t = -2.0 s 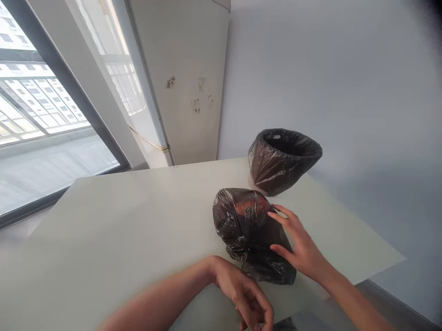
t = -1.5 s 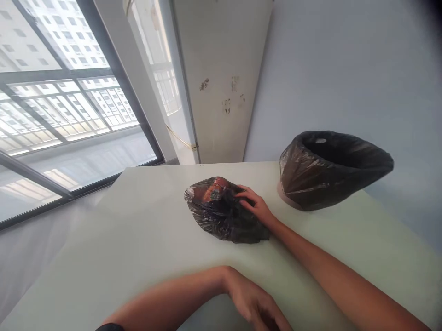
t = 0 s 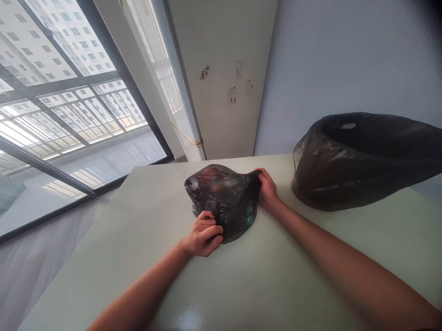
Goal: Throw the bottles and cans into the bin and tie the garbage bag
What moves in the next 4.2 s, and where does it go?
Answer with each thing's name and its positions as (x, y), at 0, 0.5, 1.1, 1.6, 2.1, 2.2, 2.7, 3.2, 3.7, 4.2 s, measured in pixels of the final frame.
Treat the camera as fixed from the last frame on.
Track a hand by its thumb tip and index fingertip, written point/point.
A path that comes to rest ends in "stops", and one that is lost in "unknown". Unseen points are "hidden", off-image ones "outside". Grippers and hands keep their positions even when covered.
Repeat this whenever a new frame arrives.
black plastic garbage bag: (224, 199) (224, 201) (227, 206) (220, 207) (221, 212) stops
left hand: (220, 238)/(225, 235) (219, 221)/(221, 213) (204, 219)/(205, 217) (179, 193)/(181, 196) (184, 192)/(190, 190) (185, 192)/(191, 189) (187, 193)/(192, 197) unknown

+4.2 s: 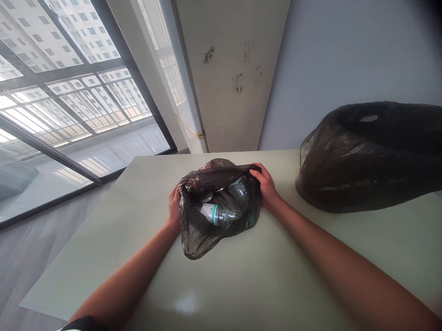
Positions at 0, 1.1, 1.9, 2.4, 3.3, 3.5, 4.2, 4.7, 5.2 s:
black plastic garbage bag: (218, 207) (218, 202) (218, 194) (222, 196) (215, 200) stops
clear plastic bottle with teal cap: (219, 214) (224, 217) (203, 198) (201, 191) (125, 171) (122, 175) (128, 174) (123, 173) (123, 173)
left hand: (183, 184)/(190, 186) (220, 226)/(228, 207) (206, 208)/(204, 190) (204, 204)/(192, 185) (143, 175)/(125, 170) (139, 178)/(119, 174) (150, 184)/(135, 182) (149, 187)/(143, 175) (195, 201)/(202, 202)
right hand: (251, 170)/(251, 169) (250, 170)/(251, 168) (250, 183)/(249, 163) (243, 183)/(246, 164) (250, 184)/(248, 168) stops

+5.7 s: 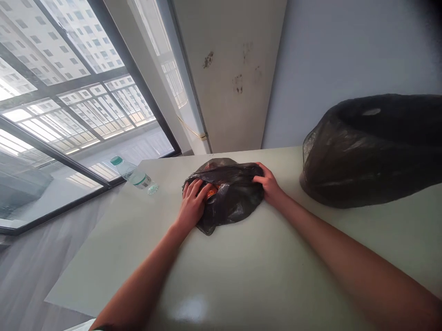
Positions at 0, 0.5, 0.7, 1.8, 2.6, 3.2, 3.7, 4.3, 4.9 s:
orange drink can: (211, 191) (207, 193) (170, 182) (167, 182) (168, 182) (169, 182) (169, 181) (163, 181) (165, 181)
left hand: (202, 198)/(211, 186) (208, 202)/(200, 185) (180, 189)/(157, 177) (178, 184)/(161, 174) (181, 186)/(161, 175) (180, 186)/(163, 174) (180, 185)/(165, 177) (167, 181)/(153, 175) (170, 181)/(155, 175)

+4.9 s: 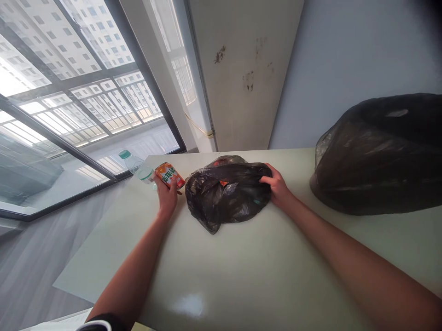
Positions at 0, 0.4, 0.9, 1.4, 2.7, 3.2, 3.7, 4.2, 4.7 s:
left hand: (176, 177)/(160, 170) (178, 176)/(161, 169) (178, 177)/(161, 169) (181, 179)/(168, 171) (185, 181)/(172, 177) (186, 182)/(172, 178) (186, 182)/(173, 178) (187, 183)/(172, 174) (179, 187)/(165, 170)

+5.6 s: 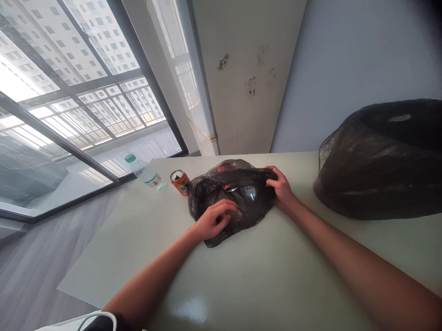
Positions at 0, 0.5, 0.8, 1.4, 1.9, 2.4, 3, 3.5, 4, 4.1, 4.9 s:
black plastic garbage bag: (230, 200) (226, 202) (227, 203) (229, 204) (229, 204) (228, 203) (228, 206) stops
clear plastic bottle with teal cap: (245, 196) (237, 204) (235, 205) (231, 205) (222, 202) (222, 202) (218, 200) (196, 203) (199, 197) (201, 196) (207, 194)
left hand: (229, 219)/(238, 215) (235, 228)/(245, 209) (235, 224)/(243, 212) (231, 217)/(236, 211) (223, 209)/(226, 206) (228, 219)/(224, 205) (206, 208)/(200, 197) (190, 200)/(181, 190) (215, 203)/(194, 180) (217, 205)/(199, 183) (222, 207)/(210, 194)
right hand: (265, 184)/(265, 172) (260, 197)/(250, 182) (260, 198)/(250, 186) (260, 195)/(252, 183) stops

